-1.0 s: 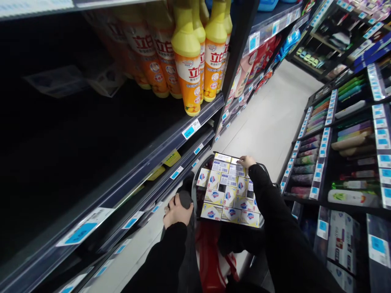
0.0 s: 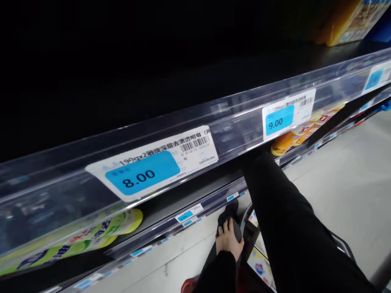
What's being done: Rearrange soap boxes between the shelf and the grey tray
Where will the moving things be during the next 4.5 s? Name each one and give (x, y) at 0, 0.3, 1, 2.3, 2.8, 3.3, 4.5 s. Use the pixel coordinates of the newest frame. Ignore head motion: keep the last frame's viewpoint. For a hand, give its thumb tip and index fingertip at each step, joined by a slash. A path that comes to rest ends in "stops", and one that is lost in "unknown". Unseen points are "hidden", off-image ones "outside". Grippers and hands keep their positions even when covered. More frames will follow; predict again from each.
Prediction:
white and yellow soap box: (227, 144) (226, 155) (345, 227) hidden hidden (336, 235) (336, 235)
white and yellow soap box: (206, 116) (206, 116) (206, 116) hidden hidden (213, 175) hidden
left hand: (239, 241)/(230, 219) (239, 238)/(230, 218) (245, 230)/(234, 215) (241, 239)/(231, 218) unknown

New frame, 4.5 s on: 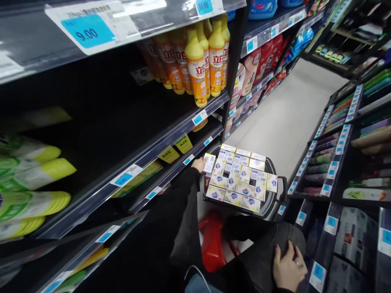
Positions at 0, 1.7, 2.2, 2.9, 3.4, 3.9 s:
white and yellow soap box: (142, 76) (140, 78) (152, 109) (178, 174) (219, 216) (228, 152)

